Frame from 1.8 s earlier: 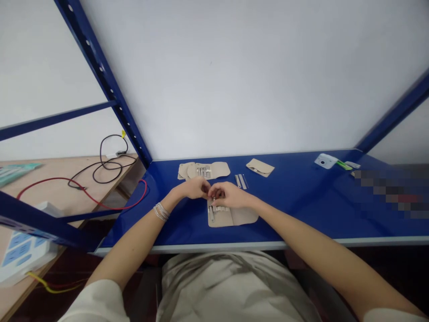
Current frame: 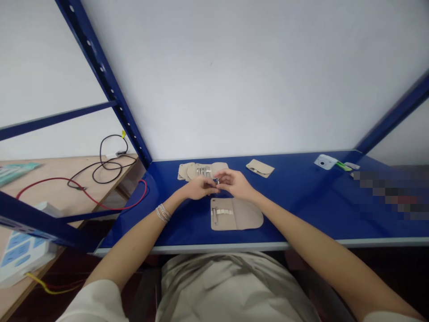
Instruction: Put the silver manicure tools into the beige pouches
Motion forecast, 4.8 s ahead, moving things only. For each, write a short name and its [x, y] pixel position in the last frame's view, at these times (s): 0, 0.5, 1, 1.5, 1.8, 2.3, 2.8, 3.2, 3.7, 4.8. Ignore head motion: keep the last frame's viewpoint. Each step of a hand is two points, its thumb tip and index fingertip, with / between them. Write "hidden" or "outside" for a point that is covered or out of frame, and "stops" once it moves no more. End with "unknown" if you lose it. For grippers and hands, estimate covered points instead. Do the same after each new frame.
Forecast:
silver nail clipper: [217, 182] [217, 179] [216, 177] [212, 175] [212, 174] [212, 173] [212, 173] [211, 173] [210, 172] [209, 169]
left hand: [219, 191]/[218, 192] [219, 188]/[217, 189] [219, 184]/[216, 187] [217, 182]/[214, 185] [217, 181]/[214, 184] [218, 180]/[214, 184] [218, 181]/[215, 184] [217, 180]/[214, 184] [218, 177]/[215, 179] [217, 173]/[215, 176]
right hand: [217, 187]/[216, 178] [218, 184]/[218, 175] [218, 183]/[219, 174] [219, 181]/[221, 172] [222, 176]/[224, 171] [221, 175]/[223, 170] [222, 174]/[225, 169] [222, 175]/[224, 169] [225, 171]/[226, 166] [228, 169]/[229, 163]

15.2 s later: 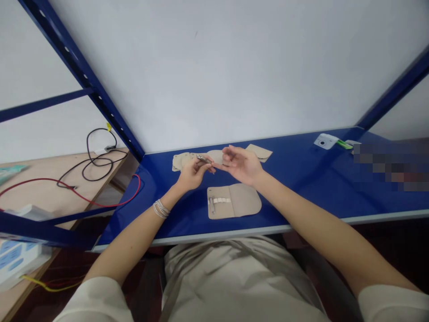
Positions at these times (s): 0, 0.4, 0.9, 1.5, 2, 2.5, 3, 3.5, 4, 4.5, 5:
right hand: [230, 147]/[227, 151] [228, 148]/[226, 152] [225, 152]/[224, 155] [225, 152]/[222, 156] [225, 151]/[223, 155] [226, 150]/[224, 155] [226, 150]/[223, 155] [226, 150]/[224, 154] [227, 147]/[224, 152] [226, 150]/[223, 154] [220, 157]/[220, 162]

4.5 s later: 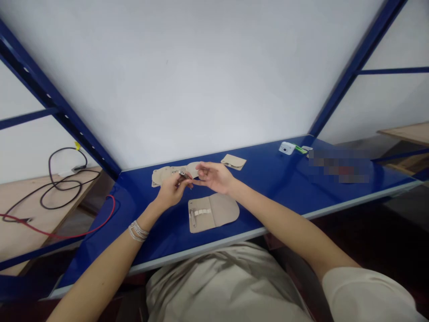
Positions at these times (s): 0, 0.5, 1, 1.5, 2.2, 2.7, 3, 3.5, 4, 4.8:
silver nail clipper: [182, 175] [181, 172] [179, 171] [179, 172] [180, 172] [179, 172] [170, 170] [177, 172] [179, 173] [183, 179]
left hand: [190, 181]/[190, 180] [191, 174]/[190, 174] [189, 174]/[188, 174] [189, 175]/[187, 174] [189, 174]/[187, 174] [187, 172]/[184, 174] [181, 169]/[178, 171] [186, 172]/[186, 176] [188, 174]/[185, 179] [189, 182]/[187, 185]
right hand: [201, 163]/[198, 168] [195, 172]/[196, 176] [188, 188]/[189, 187] [186, 188]/[189, 189] [188, 182]/[189, 184] [191, 175]/[193, 180] [192, 173]/[192, 178] [194, 172]/[194, 176] [193, 172]/[194, 175] [190, 177]/[192, 181]

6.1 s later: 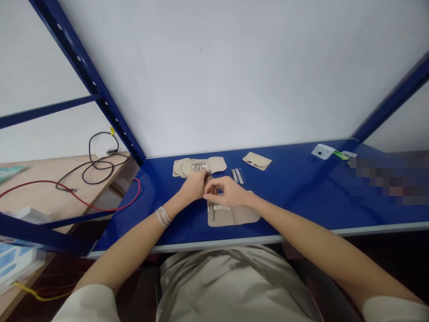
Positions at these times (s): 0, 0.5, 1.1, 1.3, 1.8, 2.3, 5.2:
silver nail clipper: [206, 177] [207, 170] [213, 169] [214, 169] [216, 168] [218, 163] [213, 175]
open beige pouch with elastic loops: [233, 212] [233, 212] [233, 212] [233, 212] [233, 212] [233, 206] [224, 185]
left hand: [210, 182]/[207, 183] [215, 173]/[209, 178] [218, 176]/[209, 176] [219, 177]/[209, 176] [219, 181]/[211, 181] [212, 193]/[209, 193] [215, 185]/[213, 169]
right hand: [206, 198]/[207, 198] [214, 178]/[215, 178] [215, 172]/[215, 176] [213, 175]/[215, 176] [214, 170]/[217, 171] [217, 168]/[223, 167] [215, 181]/[213, 177]

